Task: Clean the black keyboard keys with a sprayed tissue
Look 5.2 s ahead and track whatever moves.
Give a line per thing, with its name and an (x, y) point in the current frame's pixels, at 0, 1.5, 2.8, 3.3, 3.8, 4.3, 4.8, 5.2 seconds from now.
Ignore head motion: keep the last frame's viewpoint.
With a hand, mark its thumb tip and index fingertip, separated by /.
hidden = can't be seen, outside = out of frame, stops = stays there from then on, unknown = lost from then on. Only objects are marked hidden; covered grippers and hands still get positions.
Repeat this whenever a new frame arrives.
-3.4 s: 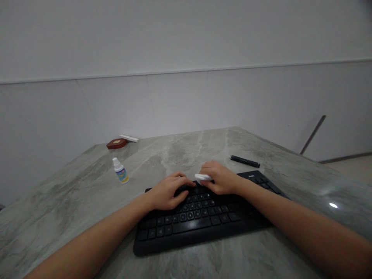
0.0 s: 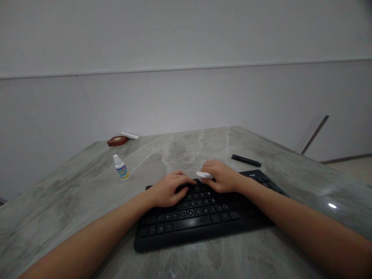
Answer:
folded white tissue: (205, 175) (203, 178) (198, 177) (197, 178) (195, 175) (200, 173) (201, 175) (200, 178)
left hand: (187, 189)/(198, 185) (187, 189)/(198, 186) (185, 183)/(192, 185) (179, 184)/(191, 183) (178, 183)/(185, 187) (176, 182)/(182, 186) (176, 182)/(183, 185) (177, 184)/(185, 188)
right hand: (204, 180)/(206, 182) (202, 182)/(204, 184) (197, 180)/(199, 181) (195, 181)/(196, 181) (195, 178)/(196, 179) (199, 178)/(202, 180) (199, 179)/(202, 180) (199, 181)/(202, 183)

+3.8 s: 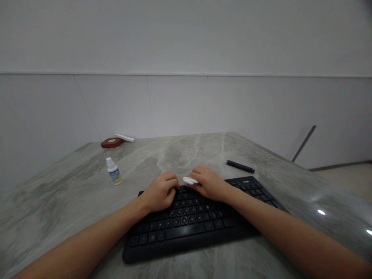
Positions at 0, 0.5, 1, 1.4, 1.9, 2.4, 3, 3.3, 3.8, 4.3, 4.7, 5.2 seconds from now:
folded white tissue: (190, 181) (194, 179) (196, 180) (195, 184) (193, 184) (193, 185) (198, 180) (199, 179) (197, 182) (198, 180) (199, 182) (198, 183)
left hand: (172, 189)/(179, 193) (170, 187)/(176, 192) (170, 187)/(178, 191) (171, 189)/(179, 194) (171, 191)/(179, 198) (170, 191)/(178, 199) (173, 194)/(188, 199) stops
right hand: (189, 184)/(190, 185) (193, 183)/(197, 186) (193, 185)/(197, 186) (193, 187)/(196, 189) (191, 188)/(195, 189) (191, 188)/(195, 189) (195, 184)/(199, 186) (196, 183)/(200, 185) (195, 186)/(200, 187) (196, 184)/(201, 185) (197, 187)/(202, 189) (197, 187)/(201, 189)

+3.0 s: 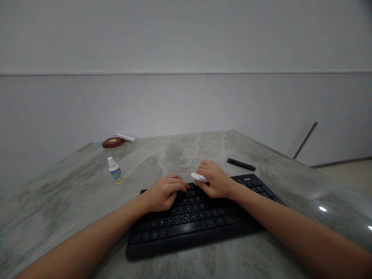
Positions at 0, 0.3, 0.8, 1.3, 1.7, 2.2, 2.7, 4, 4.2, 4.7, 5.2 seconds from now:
folded white tissue: (199, 177) (200, 176) (198, 180) (200, 177) (200, 180) (199, 181) (198, 178) (200, 181) (210, 165) (208, 178) (207, 178)
right hand: (196, 182)/(201, 184) (198, 181)/(201, 182) (197, 184)/(201, 185) (198, 182)/(203, 183) (198, 185)/(203, 186) (198, 185)/(202, 187) (197, 184)/(201, 185) (199, 185)/(203, 187) (207, 170)/(212, 173) (208, 184)/(208, 183) (208, 183)/(208, 184)

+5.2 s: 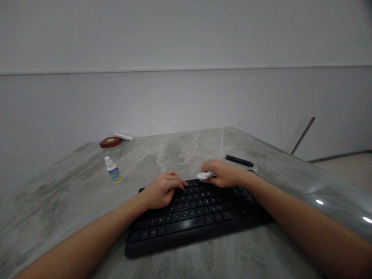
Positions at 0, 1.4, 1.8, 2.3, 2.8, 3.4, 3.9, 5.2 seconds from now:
left hand: (172, 189)/(185, 194) (172, 189)/(186, 193) (172, 189)/(186, 194) (165, 175)/(172, 172) (172, 184)/(180, 188) stops

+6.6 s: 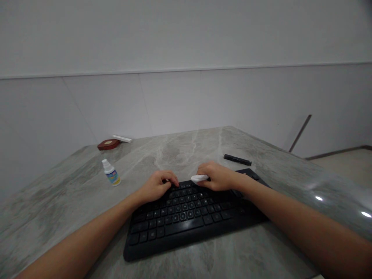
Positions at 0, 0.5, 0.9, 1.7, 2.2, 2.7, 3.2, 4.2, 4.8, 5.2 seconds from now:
folded white tissue: (199, 178) (207, 173) (208, 173) (209, 176) (207, 173) (208, 174) (208, 174) (207, 174) (209, 176) (209, 177)
left hand: (169, 186)/(178, 189) (169, 185)/(178, 189) (169, 185)/(178, 189) (169, 185)/(178, 189) (169, 185)/(178, 189) (169, 185)/(178, 189) (169, 184)/(178, 189) (187, 186)/(191, 189) (185, 181)/(190, 183) (186, 179)/(191, 183)
right hand: (200, 182)/(204, 186) (207, 177)/(211, 179) (209, 179)/(212, 182) (212, 182)/(214, 183) (209, 179)/(211, 180) (210, 181)/(212, 181) stops

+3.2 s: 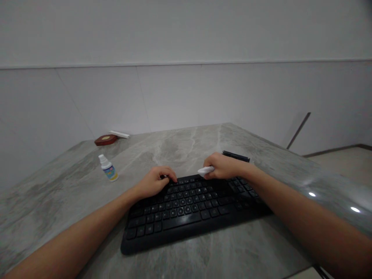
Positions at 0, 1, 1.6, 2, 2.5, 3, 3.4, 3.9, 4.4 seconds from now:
folded white tissue: (206, 170) (205, 170) (207, 172) (207, 173) (206, 173) (214, 166) (212, 170) stops
left hand: (166, 180)/(175, 184) (185, 182)/(188, 185) (183, 177)/(187, 179) (184, 175)/(189, 179) (184, 175)/(190, 180) (193, 186)/(206, 184) stops
right hand: (208, 177)/(211, 177) (205, 175)/(209, 178) (206, 176)/(210, 179) (206, 177)/(210, 180) (205, 176)/(208, 179) (212, 169)/(213, 171) stops

